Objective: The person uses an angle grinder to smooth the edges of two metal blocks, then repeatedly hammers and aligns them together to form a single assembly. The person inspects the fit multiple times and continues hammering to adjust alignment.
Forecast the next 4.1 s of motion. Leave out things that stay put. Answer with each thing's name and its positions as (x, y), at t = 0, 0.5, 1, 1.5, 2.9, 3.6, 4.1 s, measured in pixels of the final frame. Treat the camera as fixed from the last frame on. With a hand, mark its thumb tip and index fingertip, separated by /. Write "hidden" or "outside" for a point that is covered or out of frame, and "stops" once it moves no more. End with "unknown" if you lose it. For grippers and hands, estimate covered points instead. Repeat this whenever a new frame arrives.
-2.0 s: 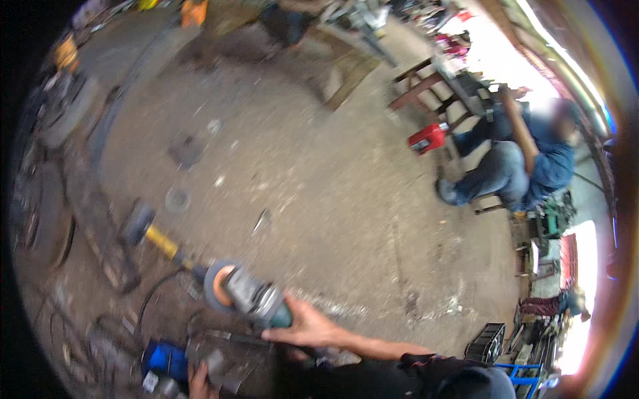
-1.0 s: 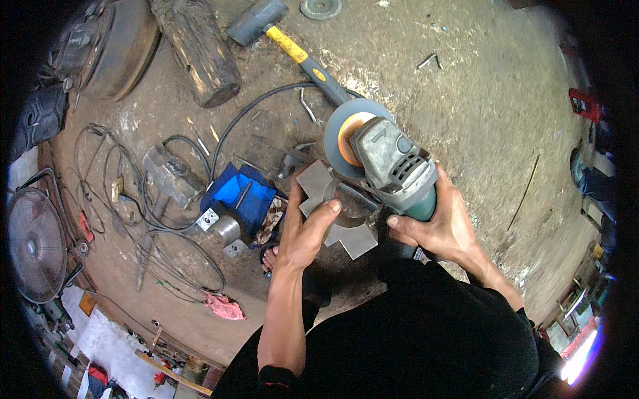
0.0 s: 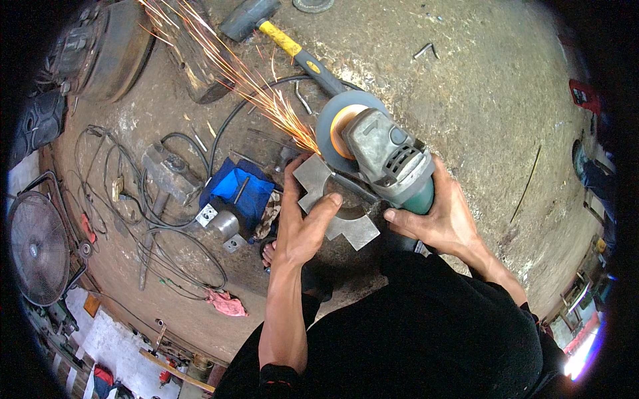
left hand: (334, 197)/(307, 158) (332, 195)/(304, 157) (331, 196)/(304, 159) (334, 197)/(304, 154) (333, 199)/(300, 154) (326, 194)/(294, 161) (308, 183)/(330, 176)

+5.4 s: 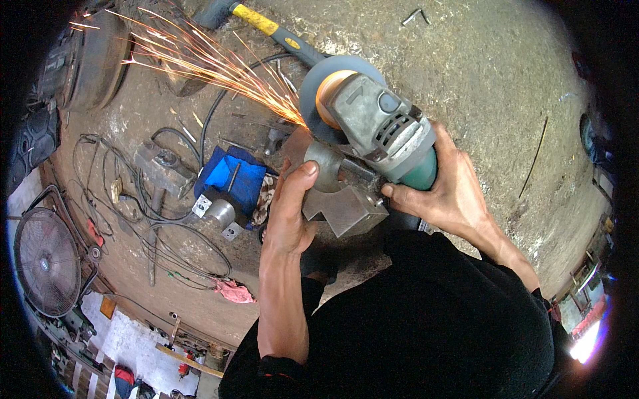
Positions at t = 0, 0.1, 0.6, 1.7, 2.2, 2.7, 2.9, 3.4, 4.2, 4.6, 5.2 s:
steel clamp block with half-round cutout: (327, 186) (327, 181) (328, 182) (321, 185) (317, 182) (319, 180) (318, 180) (318, 178) (308, 165) stops
left hand: (300, 158)/(325, 149) (300, 157)/(325, 148) (305, 158)/(318, 143) (320, 170)/(288, 137) (321, 171)/(285, 132) (325, 173)/(290, 126) (323, 174)/(289, 125) (324, 174)/(287, 126) (328, 178)/(277, 131) stops
right hand: (392, 185)/(412, 124) (393, 183)/(411, 125) (389, 184)/(413, 121) (391, 183)/(413, 123) (394, 190)/(411, 126) (391, 188)/(410, 126) (388, 186)/(411, 123) (390, 186)/(410, 125) (395, 190)/(412, 128) (394, 191)/(413, 128) (397, 198)/(412, 130)

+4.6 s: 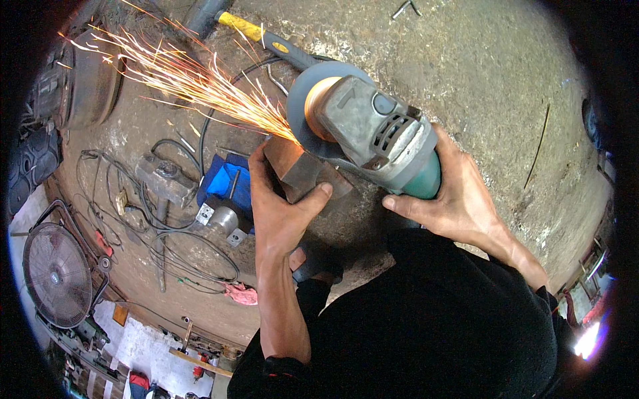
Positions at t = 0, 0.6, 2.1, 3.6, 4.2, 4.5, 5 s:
steel clamp block with half-round cutout: (305, 176) (304, 174) (291, 169) (302, 175) stops
left hand: (326, 186)/(272, 143) (326, 186)/(268, 141) (322, 184)/(248, 142) (321, 188)/(268, 145) (322, 188)/(265, 145) (323, 189)/(266, 148) (326, 187)/(269, 144)

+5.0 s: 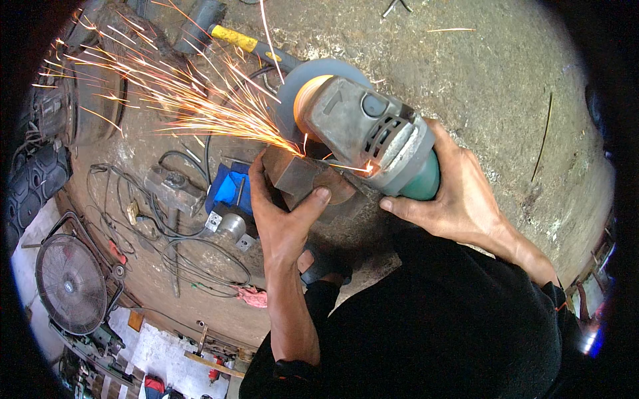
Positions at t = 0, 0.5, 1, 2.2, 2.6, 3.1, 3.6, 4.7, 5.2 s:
green and grey angle grinder: (364, 130) (362, 131) (363, 130) (397, 99) (464, 94) (469, 75) (471, 70) (484, 87) (475, 88)
steel clamp block with half-round cutout: (305, 181) (303, 181) (310, 186) (321, 207) (316, 238) (324, 237) (217, 239) (222, 237) (199, 264)
left hand: (325, 192)/(270, 152) (323, 192)/(268, 152) (319, 191)/(266, 157) (289, 199)/(316, 168) (269, 257)/(347, 177) (278, 247)/(357, 180) (213, 232)/(196, 226) (216, 230)/(209, 233) (213, 276)/(212, 246)
right hand: (393, 205)/(405, 127) (393, 204)/(404, 130) (391, 204)/(406, 124) (403, 167)/(417, 112) (476, 104)/(449, 89) (485, 64)/(461, 74) (487, 58)/(460, 62) (481, 77)/(488, 76) (494, 81)/(514, 59)

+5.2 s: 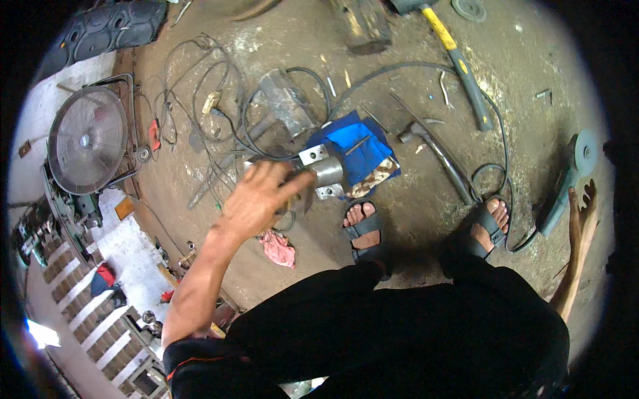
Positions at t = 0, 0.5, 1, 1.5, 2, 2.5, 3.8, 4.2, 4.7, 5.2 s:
steel clamp block with half-round cutout: (278, 185) (312, 171) (310, 174) (321, 181) (318, 184) (316, 182) (304, 172) (304, 175) stops
left hand: (282, 205)/(308, 175) (318, 196)/(342, 195) (310, 213)/(326, 190) (317, 187)/(320, 183) (311, 190)/(316, 183) (311, 181)/(299, 170) (319, 178)/(290, 155) (311, 178)/(284, 158) (306, 179)/(279, 162) (312, 182)/(279, 159)
right hand: (573, 187)/(591, 180) (367, 183)/(372, 145) (308, 180)/(326, 183) (320, 189)/(332, 187) (317, 191)/(332, 187) (317, 193)/(331, 185) (312, 203)/(323, 190) (317, 213)/(322, 192) (313, 223)/(315, 194) (316, 225)/(317, 196)

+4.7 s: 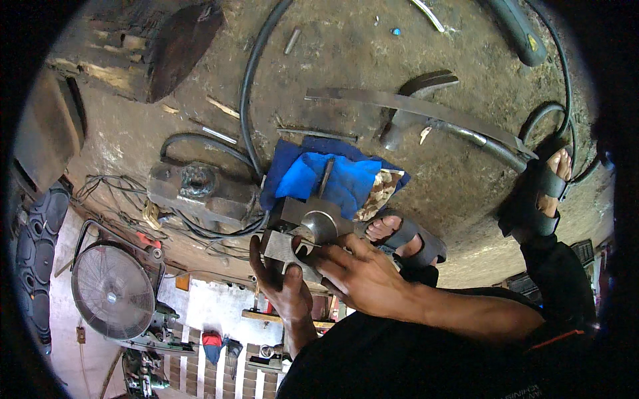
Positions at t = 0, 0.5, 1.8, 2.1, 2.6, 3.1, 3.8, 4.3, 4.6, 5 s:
steel clamp block with half-round cutout: (286, 255) (288, 252) (297, 244) (311, 229) (308, 221) (333, 205) (360, 196) (363, 208) (361, 209) (366, 210)
steel clamp block with half-round cutout: (315, 220) (315, 220) (315, 220) (315, 220) (298, 224) (302, 198) (324, 188) (327, 194) (327, 196) (334, 194)
left hand: (295, 267)/(255, 236) (303, 264)/(253, 237) (316, 244)/(256, 225) (303, 238)/(304, 213) (306, 239)/(305, 202) (373, 231)/(305, 209) (324, 208)/(309, 184) (323, 214)/(305, 187) (325, 215)/(306, 187) (329, 221)/(313, 192)
right hand: (337, 289)/(318, 262) (341, 288)/(321, 260) (334, 266)/(333, 241) (332, 254)/(334, 229) (312, 236)/(305, 191) (327, 233)/(337, 163) (342, 210)/(345, 148) (355, 221)/(351, 158) (354, 226)/(348, 159) (364, 219)/(356, 151)

